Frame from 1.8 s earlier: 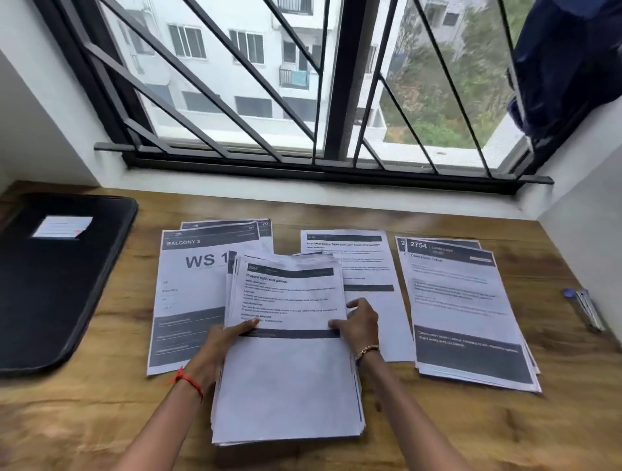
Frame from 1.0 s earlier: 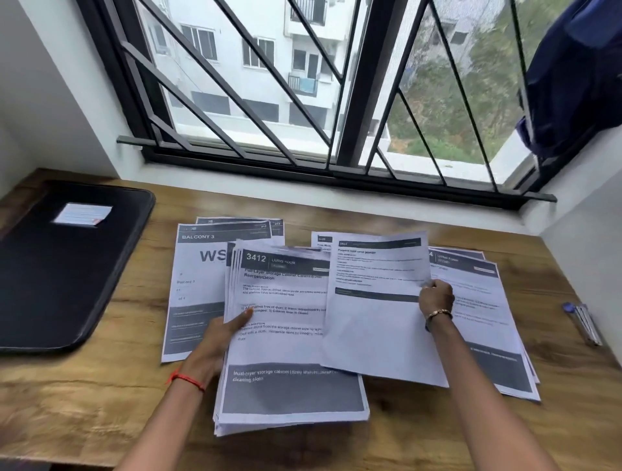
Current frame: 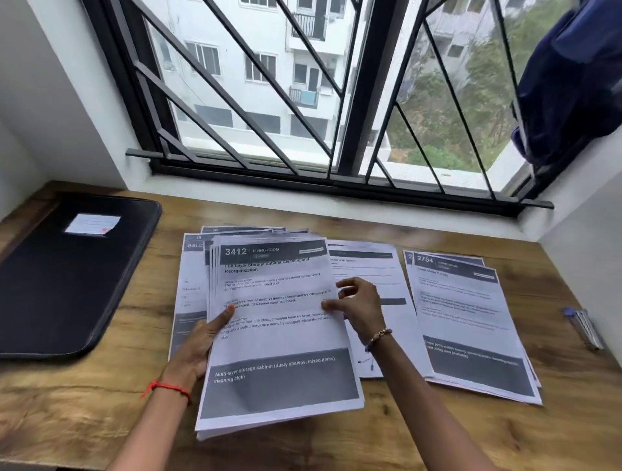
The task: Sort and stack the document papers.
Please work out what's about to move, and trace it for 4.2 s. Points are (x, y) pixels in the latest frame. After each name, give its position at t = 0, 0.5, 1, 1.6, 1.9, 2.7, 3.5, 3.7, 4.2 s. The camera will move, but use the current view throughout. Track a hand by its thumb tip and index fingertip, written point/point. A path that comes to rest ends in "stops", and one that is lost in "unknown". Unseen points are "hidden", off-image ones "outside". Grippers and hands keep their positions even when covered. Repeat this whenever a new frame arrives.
thick stack of printed papers: (276, 328) (293, 319) (327, 301) (341, 293) (345, 281) hidden (346, 280) (357, 288) (364, 294)
printed sheet numbered 3412: (278, 328) (313, 314) (416, 291) (469, 321) (483, 318) stops
printed sheet numbered 34: hidden hidden (330, 300) (350, 293) (356, 282) hidden (351, 277) (362, 285) (371, 289)
left hand: (240, 314)/(248, 309) (263, 296)/(277, 298) (306, 281)/(308, 282) (307, 273)/(325, 277) (326, 260)/(320, 263) unknown
right hand: (319, 304)/(333, 288) (370, 300)/(369, 297) (452, 287)/(452, 285) (519, 324)/(517, 324) (441, 235)/(428, 251) unknown

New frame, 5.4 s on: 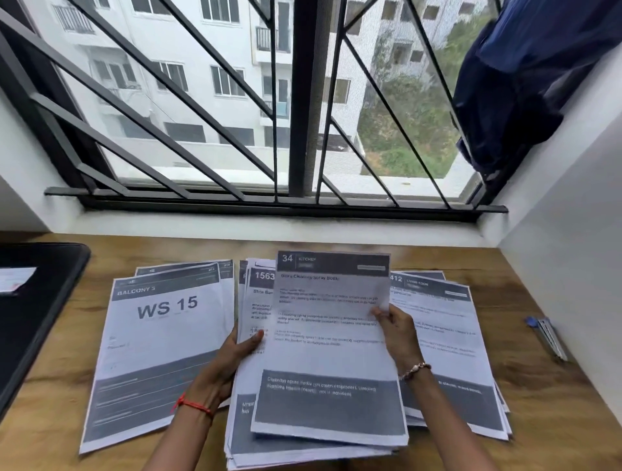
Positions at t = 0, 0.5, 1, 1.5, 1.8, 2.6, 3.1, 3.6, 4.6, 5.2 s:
thick stack of printed papers: (301, 361) (296, 356) (300, 357) (300, 359) (306, 360) (314, 352) (316, 350) (308, 353) (314, 349) (315, 352)
printed sheet numbered 34: (330, 344) (443, 353) (454, 357) (454, 357) (454, 357) (454, 357) hidden hidden hidden hidden
printed sheet numbered 1563: (257, 340) (296, 357) (303, 357) (301, 359) (307, 361) (451, 370) (463, 372) (463, 372) hidden hidden
printed sheet numbered 3562: hidden hidden hidden hidden hidden (319, 352) (324, 350) (399, 331) (450, 362) hidden
printed sheet numbered 2683: hidden hidden hidden hidden hidden hidden hidden (305, 356) (322, 347) (415, 340)
left hand: (269, 333)/(271, 321) (254, 338)/(260, 320) (260, 335)/(265, 316) (262, 338)/(267, 318) (265, 336)/(272, 319) (273, 331)/(281, 317) (278, 335)/(279, 315) (273, 336)/(274, 313) (281, 333)/(281, 315) (281, 338)/(291, 323)
right hand: (369, 308)/(369, 318) (475, 327)/(478, 333) (347, 298)/(352, 290) (334, 291)/(357, 295) (342, 291)/(358, 297) (479, 305)/(475, 302) (354, 301)/(367, 293) (432, 302)/(432, 306) (354, 310)/(364, 294) (447, 296)/(444, 297)

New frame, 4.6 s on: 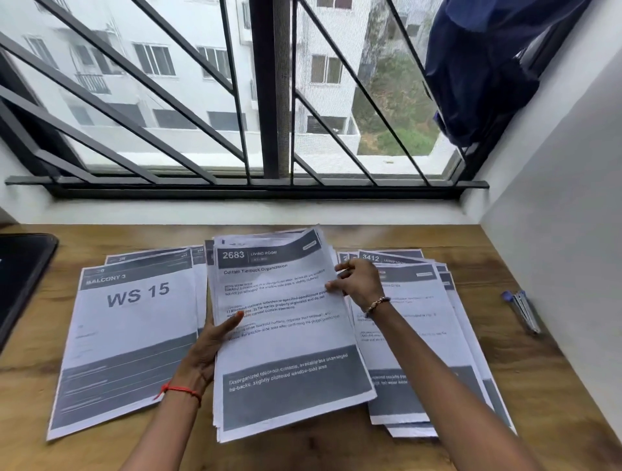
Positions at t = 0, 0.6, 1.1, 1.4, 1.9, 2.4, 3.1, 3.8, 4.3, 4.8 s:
thick stack of printed papers: (284, 330) (284, 333) (288, 332) (272, 333) (244, 338) (210, 336) (188, 333) (246, 333) (280, 332) (280, 330)
printed sheet numbered 2683: (288, 328) (387, 319) (415, 339) (415, 339) (415, 339) (415, 339) (415, 339) hidden hidden hidden
printed sheet with thin dark stripes: hidden (285, 331) (293, 328) (274, 330) (253, 324) (330, 323) (300, 326) (300, 326) (300, 326) hidden
printed sheet numbered 1623: hidden hidden hidden hidden hidden (202, 339) (176, 334) (393, 321) (430, 344) (430, 344)
printed sheet numbered 1206: hidden hidden hidden hidden hidden hidden hidden (239, 337) (277, 336) (291, 326)
left hand: (249, 316)/(251, 298) (250, 321)/(257, 305) (250, 321)/(257, 304) (229, 321)/(233, 299) (195, 319)/(203, 301) (161, 324)/(166, 305) (137, 320)/(147, 298) (206, 324)/(213, 301) (240, 323)/(245, 299) (235, 310)/(245, 294)
right hand: (325, 290)/(334, 274) (421, 273)/(419, 275) (363, 271)/(371, 278) (316, 302)/(328, 286) (308, 293)/(311, 289) (366, 296)/(363, 294) (241, 299)/(248, 287) (434, 302)/(437, 309) (334, 281)/(346, 278) (337, 295)/(342, 285)

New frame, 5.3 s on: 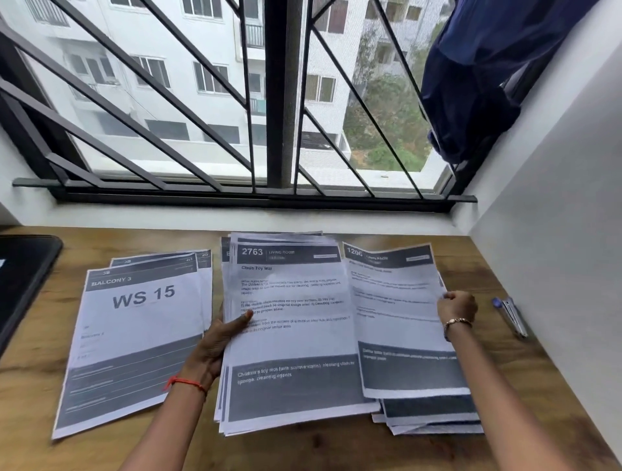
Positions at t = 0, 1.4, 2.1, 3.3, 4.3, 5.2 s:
printed sheet numbered 1206: (403, 317) (423, 343) stops
right hand: (442, 304)/(441, 300) (317, 293)/(319, 288) (324, 288)/(332, 279) (321, 295)/(313, 289) (312, 306)/(301, 295) (315, 294)/(311, 287)

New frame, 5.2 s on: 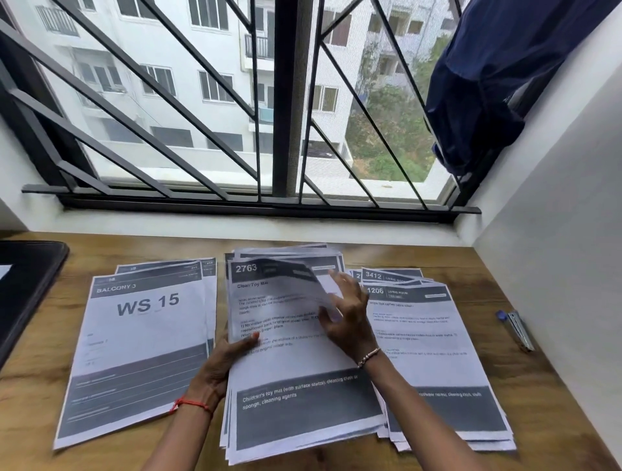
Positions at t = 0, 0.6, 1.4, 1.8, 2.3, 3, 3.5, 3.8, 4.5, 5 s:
thick stack of printed papers: (297, 350) (297, 353) (293, 345) (302, 345) (304, 348) (304, 349) (305, 346) (303, 341) stops
printed sheet numbered 2763: (299, 350) (307, 333) (438, 346) stops
left hand: (265, 337)/(263, 321) (268, 333)/(266, 324) (263, 334)/(253, 312) (266, 339)/(271, 320) (267, 344)/(271, 321) (269, 346)/(272, 321) (270, 341)/(275, 321) (270, 335)/(271, 314) (269, 331)/(275, 314) (270, 332)/(267, 312)
right hand: (321, 304)/(317, 298) (341, 293)/(340, 279) (464, 321)/(465, 315) (374, 277)/(373, 275) (336, 278)/(348, 275) (333, 278)/(350, 283) (339, 277)/(340, 276) (341, 275)/(348, 269) (318, 285)/(319, 282) (306, 313)/(294, 309)

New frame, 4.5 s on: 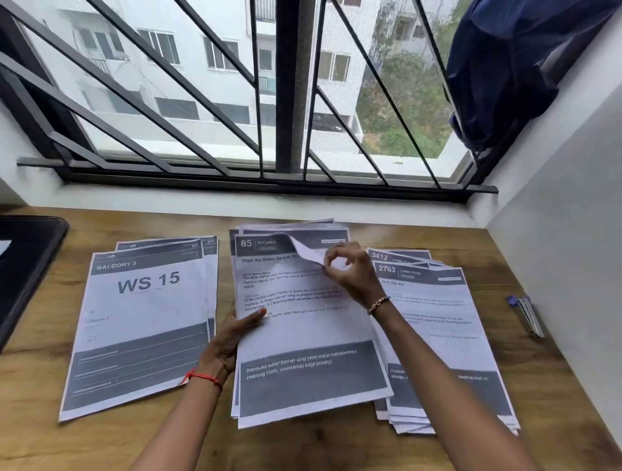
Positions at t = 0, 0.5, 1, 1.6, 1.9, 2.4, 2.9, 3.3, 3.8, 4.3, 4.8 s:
thick stack of printed papers: (303, 320) (302, 320) (283, 323) (306, 319) (325, 317) (346, 321) (344, 318) (322, 304) (350, 311) (340, 312) (348, 311)
printed sheet numbered 85: (306, 325) (304, 333) (366, 315) (443, 344) (461, 348) (461, 348) (461, 348) hidden hidden hidden hidden
printed sheet numbered 2384: hidden (291, 252) (270, 320) (310, 315) (330, 313) (366, 297) (415, 307) (440, 334) (467, 341) (467, 341) hidden
printed sheet numbered 2639: hidden hidden hidden hidden hidden (314, 259) (338, 314) (326, 297) (362, 305) (433, 313) (459, 341)
left hand: (270, 313)/(275, 297) (270, 313)/(267, 295) (267, 311)/(267, 300) (274, 313)/(275, 297) (292, 314)/(297, 296) (318, 298)/(316, 284) (329, 304)/(315, 289) (281, 297)/(299, 288) (315, 296)/(319, 282) stops
right hand: (321, 267)/(322, 264) (307, 295)/(295, 291) (387, 250)/(388, 240) (464, 285)/(456, 282) (413, 265)/(425, 260) (399, 283)/(400, 289) (441, 297)/(441, 304) (477, 309)/(475, 303) (392, 291)/(403, 281) (464, 300)/(461, 300) (422, 274)/(428, 274)

